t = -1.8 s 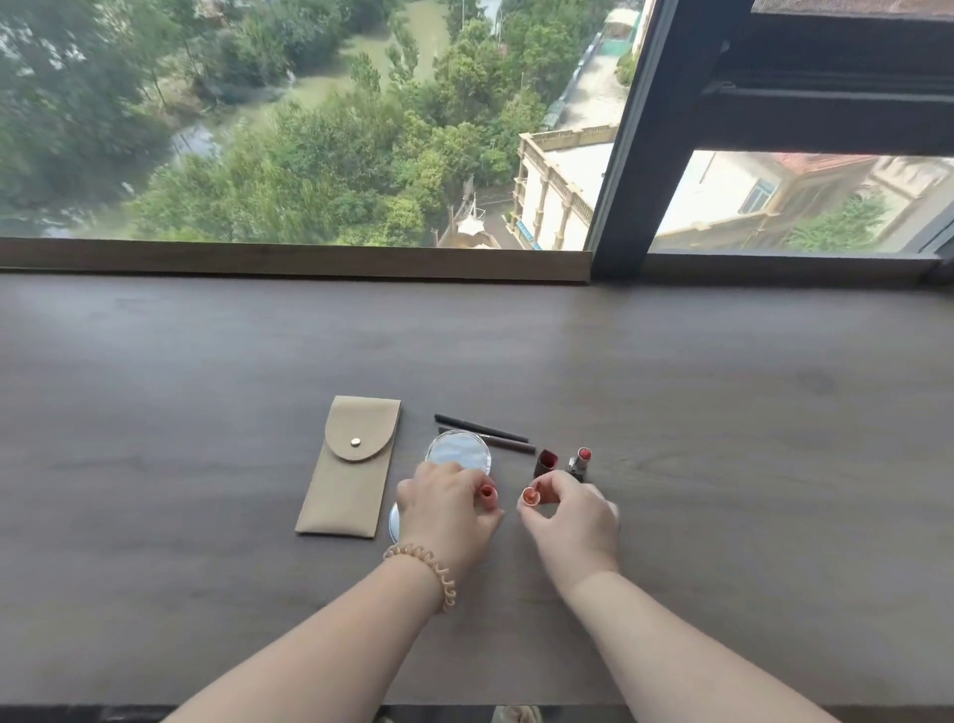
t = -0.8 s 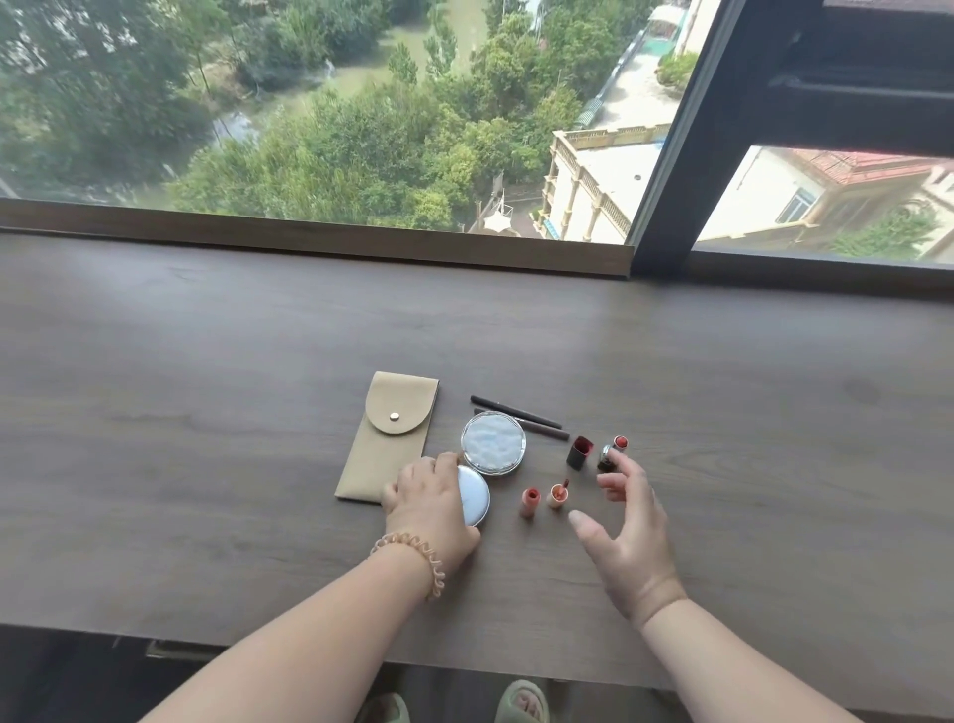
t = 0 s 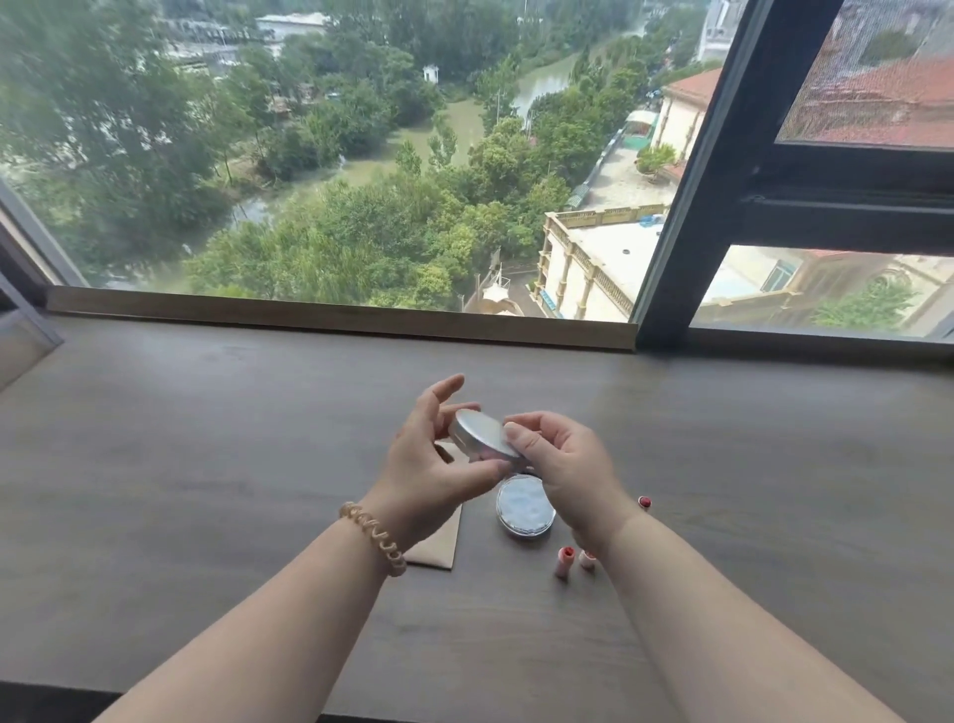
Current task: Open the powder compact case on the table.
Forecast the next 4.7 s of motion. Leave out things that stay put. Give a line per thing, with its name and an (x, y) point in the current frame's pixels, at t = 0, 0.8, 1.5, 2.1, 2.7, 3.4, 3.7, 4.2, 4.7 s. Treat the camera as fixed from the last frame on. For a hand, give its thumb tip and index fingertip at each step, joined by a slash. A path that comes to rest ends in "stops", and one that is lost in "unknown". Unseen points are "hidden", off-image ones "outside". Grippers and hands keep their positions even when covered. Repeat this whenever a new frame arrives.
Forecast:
matte silver powder compact: (486, 438) (492, 431) (465, 435) (479, 485) (477, 546) stops
clear-lidded compact with black puff: (525, 505) (525, 505) (525, 505) (525, 505) (525, 505) (526, 478) (505, 444) (447, 410) (424, 423)
left hand: (515, 468)/(470, 380) (500, 428)/(511, 402) (460, 433)/(478, 402) (474, 501)/(477, 463) (468, 570)/(466, 516) (466, 551)/(461, 532) (479, 445)/(455, 420) (445, 386)/(487, 391) (442, 431)/(466, 401)
right hand: (504, 429)/(499, 428) (491, 433)/(470, 394) (493, 398)/(465, 401) (483, 423)/(493, 449) (514, 495)/(517, 465) (531, 504)/(518, 447) (509, 465)/(498, 416) (461, 426)/(447, 382) (446, 425)/(433, 392)

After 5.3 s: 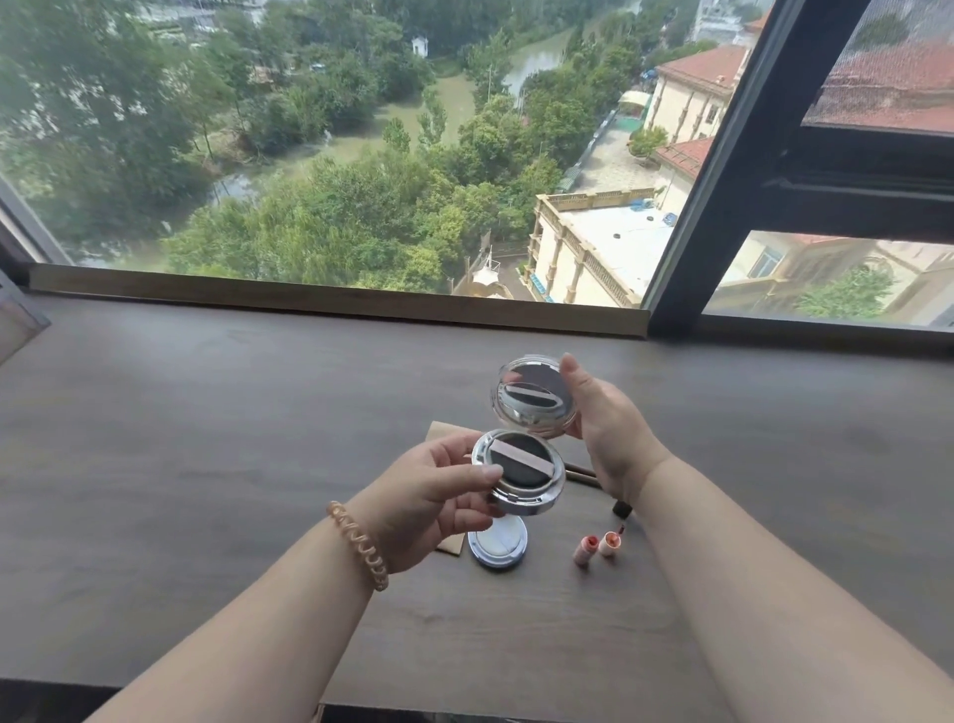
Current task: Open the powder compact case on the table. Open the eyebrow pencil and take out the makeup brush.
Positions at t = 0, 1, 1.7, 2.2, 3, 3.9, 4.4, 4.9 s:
clear-lidded compact with black puff: (519, 464) (645, 499) (678, 603) (671, 607) (657, 616) stops
dark gray eyebrow pencil: (581, 470) (581, 470) (581, 470) (581, 470) (628, 403) (578, 322) (562, 330) (580, 352)
slim brown eyebrow pencil: (581, 480) (581, 480) (581, 480) (581, 480) (633, 407) (586, 329) (571, 337) (588, 361)
left hand: (505, 475)/(521, 452) (641, 508)/(628, 481) (574, 440)/(580, 436) (560, 464)/(569, 445) (625, 426)/(621, 438) (535, 372)/(543, 395) (525, 383)/(528, 405) (546, 386)/(549, 420)
right hand: (559, 359)/(520, 386) (682, 419)/(645, 425) (683, 531)/(679, 540) (682, 538)/(678, 542) (678, 393)/(666, 401) (569, 300)/(548, 328) (542, 319)/(529, 348) (582, 322)/(553, 358)

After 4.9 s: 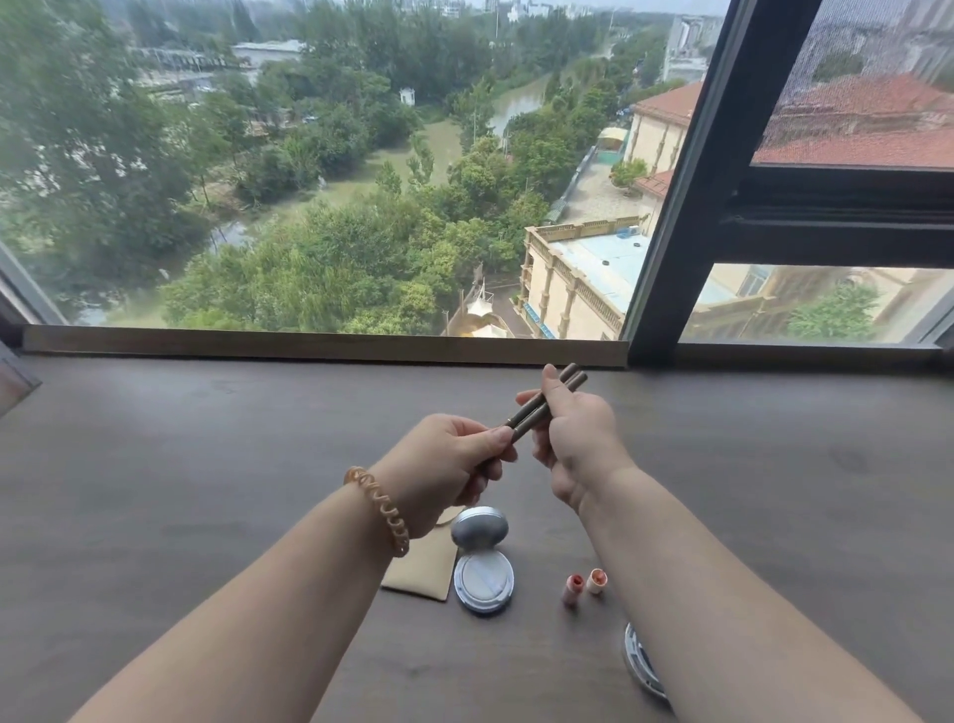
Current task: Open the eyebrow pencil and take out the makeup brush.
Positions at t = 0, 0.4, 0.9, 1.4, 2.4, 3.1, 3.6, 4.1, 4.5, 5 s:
dark gray eyebrow pencil: (540, 397) (555, 388) (536, 382) (510, 404) (490, 402) (660, 397) (574, 463) (525, 623) (530, 611) (556, 637)
slim brown eyebrow pencil: (547, 405) (557, 401) (533, 399) (511, 417) (526, 422) (659, 420) (586, 478) (532, 630) (539, 616) (566, 644)
dark gray pencil cap: hidden hidden hidden hidden hidden (489, 482) (457, 522) (464, 631) (508, 631) (528, 640)
slim brown pencil cap: hidden hidden hidden hidden (456, 453) (490, 497) (466, 531) (470, 632) (513, 635) (539, 661)
left hand: (512, 430)/(515, 463) (531, 411)/(536, 443) (514, 400)/(523, 433) (486, 414)/(479, 453) (456, 423)/(456, 470) (481, 465)/(486, 517) (467, 525)/(480, 547) (481, 642)/(470, 667) (521, 634)/(506, 650) (492, 601)/(489, 613)
right hand: (545, 364)/(519, 401) (582, 344)/(537, 384) (570, 326)/(541, 382) (530, 358)/(508, 402) (528, 400)/(499, 396) (677, 369)/(658, 393) (556, 456)/(553, 449) (536, 656)/(518, 630) (542, 664)/(528, 633) (554, 683)/(537, 651)

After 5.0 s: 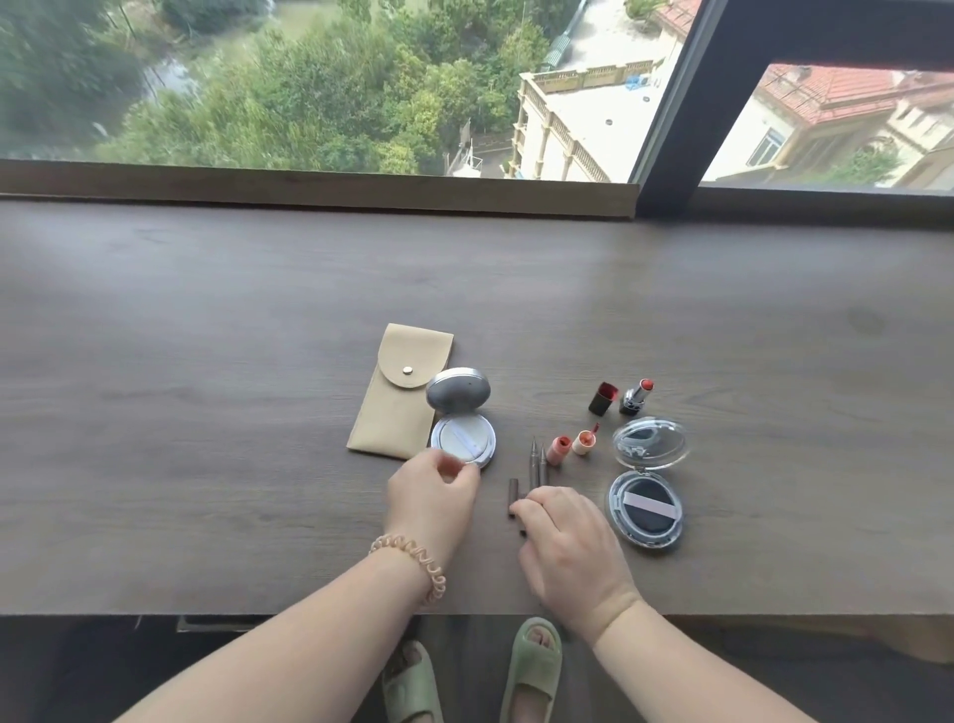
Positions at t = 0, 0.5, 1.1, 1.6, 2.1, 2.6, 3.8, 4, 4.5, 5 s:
beige brush pouch: (398, 392) (407, 393) (370, 341) (436, 301) (451, 339) (461, 327) (500, 407) (506, 412) (504, 381) (515, 371)
bunch of makeup brushes: hidden hidden hidden hidden (553, 246) hidden (580, 262) (580, 277) (566, 214) (519, 256)
left hand: (469, 463)/(466, 474) (411, 420)/(355, 407) (352, 379)/(373, 340) (456, 291)/(479, 247) (462, 360)/(489, 312) (479, 341)/(496, 296) (561, 377)/(556, 301) (565, 381)/(566, 306) (541, 366)/(547, 311) (524, 365)/(526, 336)
right hand: (533, 537)/(517, 509) (448, 498)/(428, 471) (363, 339)/(387, 269) (471, 200)/(471, 227) (570, 183)/(572, 150) (485, 213)/(534, 240) (530, 127)/(576, 215) (523, 160)/(576, 221) (589, 201)/(561, 243) (524, 340)/(541, 282)

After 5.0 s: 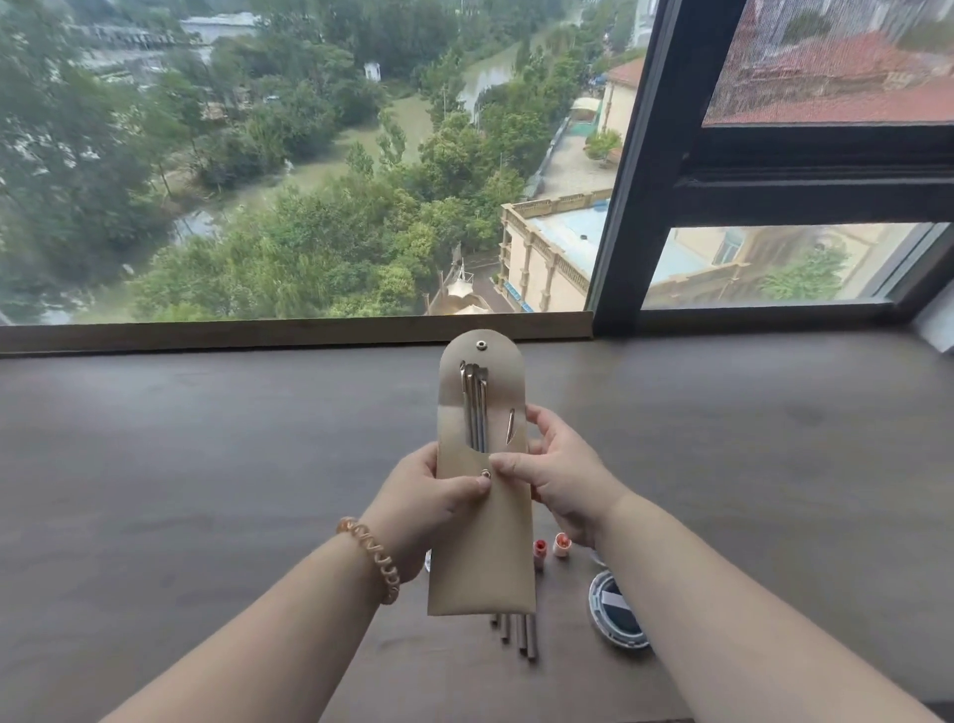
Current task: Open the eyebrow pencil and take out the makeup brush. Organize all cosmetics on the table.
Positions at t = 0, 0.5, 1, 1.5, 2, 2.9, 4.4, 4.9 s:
clear-lidded compact with black puff: (619, 608) (619, 608) (619, 608) (619, 608) (631, 596) (402, 537) (382, 552) (382, 552)
beige brush pouch: (483, 489) (588, 501) (711, 566) (695, 564) stops
bunch of makeup brushes: (475, 405) (567, 415) (672, 507) (647, 508) stops
left hand: (490, 484)/(492, 459) (565, 490)/(558, 489) (568, 489)/(568, 492) (543, 501)/(545, 501) (587, 503)/(587, 495) (386, 517)/(393, 486) (358, 522)/(325, 497) (549, 547)/(528, 513)
right hand: (490, 463)/(503, 413) (592, 477)/(595, 443) (709, 556)/(704, 523) (669, 527)/(669, 516) (638, 524)/(631, 517) (399, 426)/(395, 428) (618, 486)/(609, 468) (608, 522)/(618, 490)

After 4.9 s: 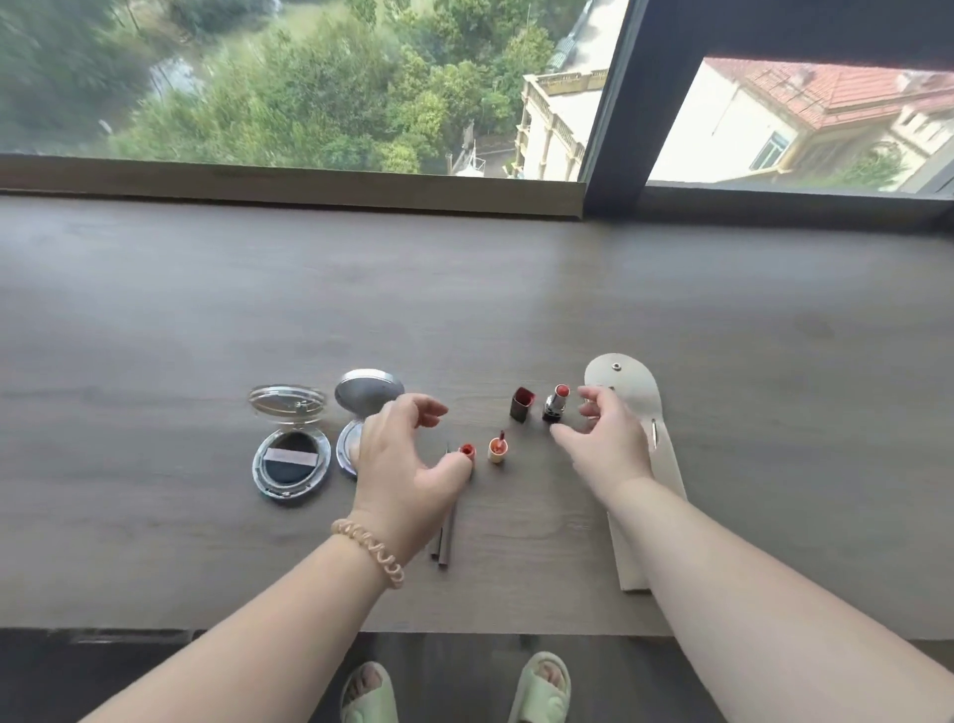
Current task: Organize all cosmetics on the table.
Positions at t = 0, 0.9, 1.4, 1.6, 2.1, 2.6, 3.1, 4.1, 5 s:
pink lip glaze tube: (467, 455) (467, 455) (467, 455) (467, 455) (467, 455) (467, 455) (467, 455) (167, 476) (169, 472)
lip glaze applicator cap: (498, 449) (498, 449) (498, 449) (498, 449) (498, 449) (498, 449) (498, 449) (216, 487) (205, 484)
red lipstick in silver tube: (556, 404) (518, 297) (232, 442) (216, 456) (236, 436) (216, 439) stops
dark red lipstick cap: (522, 404) (432, 309) (175, 437) (155, 448) (197, 437) (191, 442) stops
left hand: (460, 452)/(447, 410) (438, 330)/(436, 316) (192, 449)/(185, 441) (178, 456)/(164, 454) (212, 439)/(204, 429) (176, 433)/(131, 397) (463, 475)/(443, 427) (171, 466)/(167, 471) (322, 535)/(320, 506)
right hand: (555, 426)/(575, 392) (501, 309)/(515, 302) (215, 458)/(235, 443) (208, 478)/(225, 468) (223, 458)/(245, 449) (166, 495)/(229, 417) (493, 473)/(531, 437) (208, 495)/(234, 486) (399, 485)/(426, 466)

